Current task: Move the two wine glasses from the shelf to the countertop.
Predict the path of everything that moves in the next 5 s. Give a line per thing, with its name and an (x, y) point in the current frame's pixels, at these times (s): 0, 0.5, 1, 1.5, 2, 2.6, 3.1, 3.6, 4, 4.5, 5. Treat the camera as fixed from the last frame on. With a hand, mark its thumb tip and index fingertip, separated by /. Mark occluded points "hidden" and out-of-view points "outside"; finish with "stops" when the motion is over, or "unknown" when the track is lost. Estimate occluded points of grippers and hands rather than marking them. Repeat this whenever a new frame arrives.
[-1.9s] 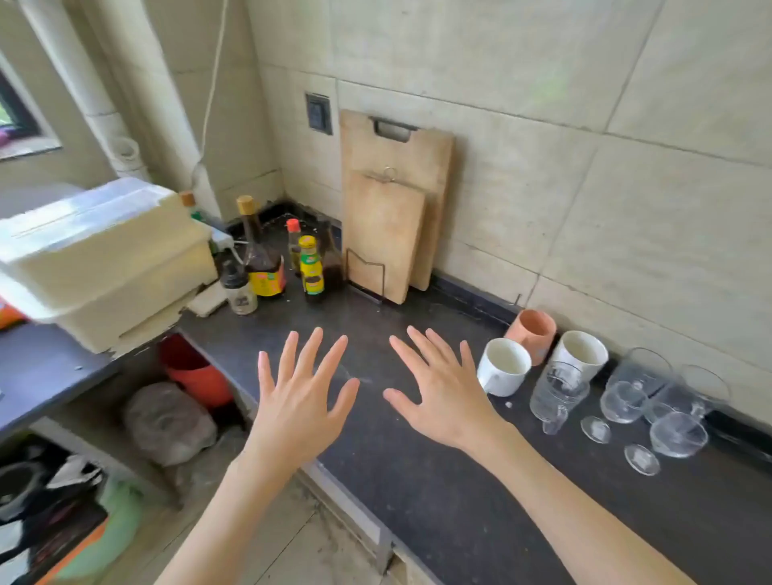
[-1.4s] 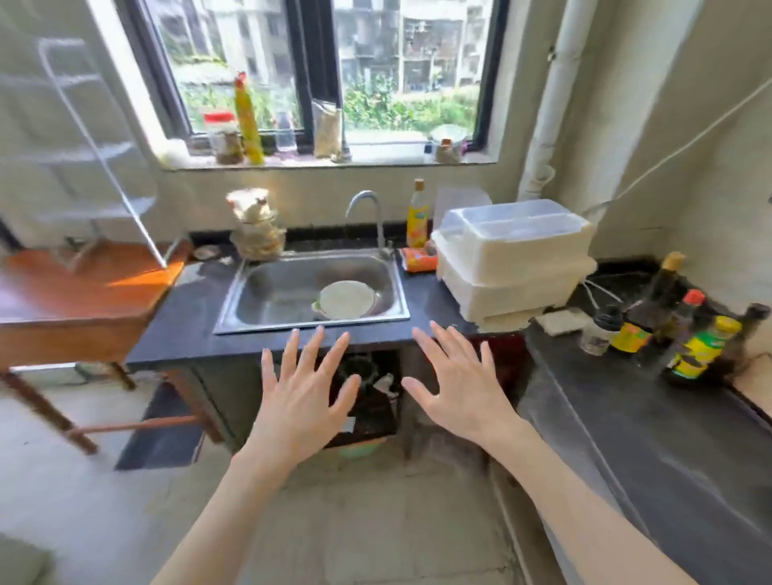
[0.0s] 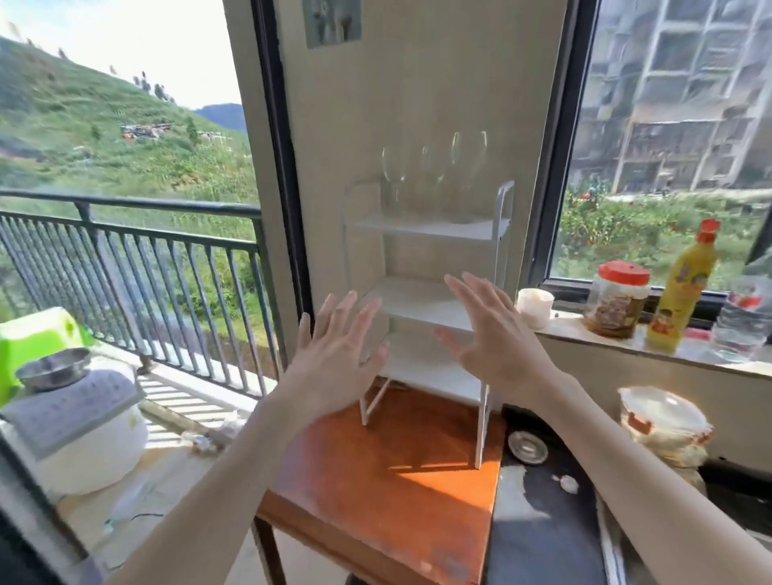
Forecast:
small clear wine glass: (394, 180) (394, 180) (394, 180) (395, 176) (380, 196) (674, 458) hidden hidden hidden hidden hidden
large clear wine glass: (467, 170) (467, 170) (467, 170) (462, 171) (443, 189) outside hidden hidden hidden hidden hidden
left hand: (382, 342)/(376, 293) (384, 202)/(376, 172) (400, 168)/(372, 145) (408, 162)/(382, 153) (397, 174)/(389, 167) outside/(739, 363) unknown
right hand: (434, 326)/(446, 269) (419, 193)/(439, 158) (446, 156)/(492, 120) (440, 155)/(488, 134) (421, 168)/(478, 137) unknown

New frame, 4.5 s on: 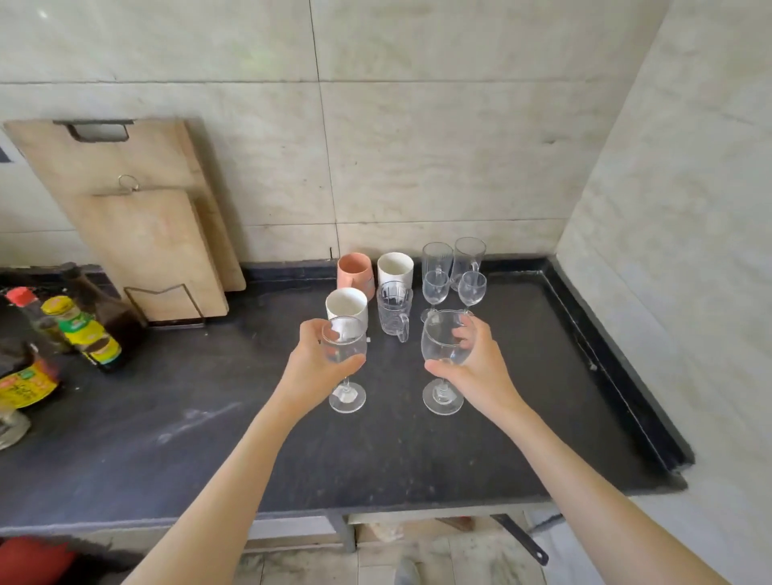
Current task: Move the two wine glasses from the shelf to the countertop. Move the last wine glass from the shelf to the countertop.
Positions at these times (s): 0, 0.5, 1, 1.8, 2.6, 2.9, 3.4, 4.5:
small clear wine glass: (345, 357) (425, 322) (436, 318) hidden hidden hidden hidden hidden
large clear wine glass: (445, 353) (475, 319) (477, 314) stops
left hand: (361, 355)/(331, 324) (436, 329)/(428, 303) (447, 326)/(434, 302) (356, 306)/(331, 266) unknown
right hand: (424, 364)/(454, 317) (463, 326)/(480, 297) (465, 323)/(481, 294) (388, 285)/(397, 245) unknown

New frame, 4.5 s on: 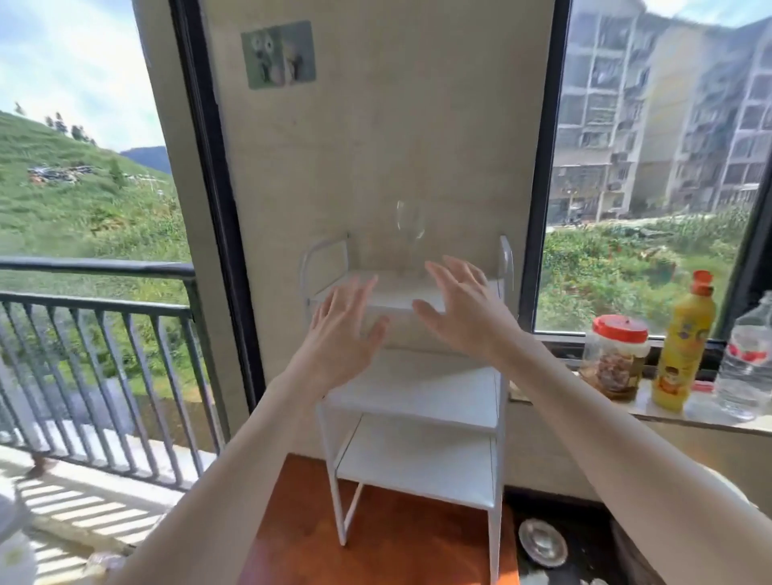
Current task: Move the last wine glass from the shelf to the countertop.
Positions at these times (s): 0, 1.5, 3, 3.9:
medium clear wine glass: (410, 232) (445, 198) hidden hidden
left hand: (385, 314)/(373, 272) (460, 176)/(445, 173) unknown
right hand: (415, 298)/(427, 258) (445, 293)/(474, 252) unknown

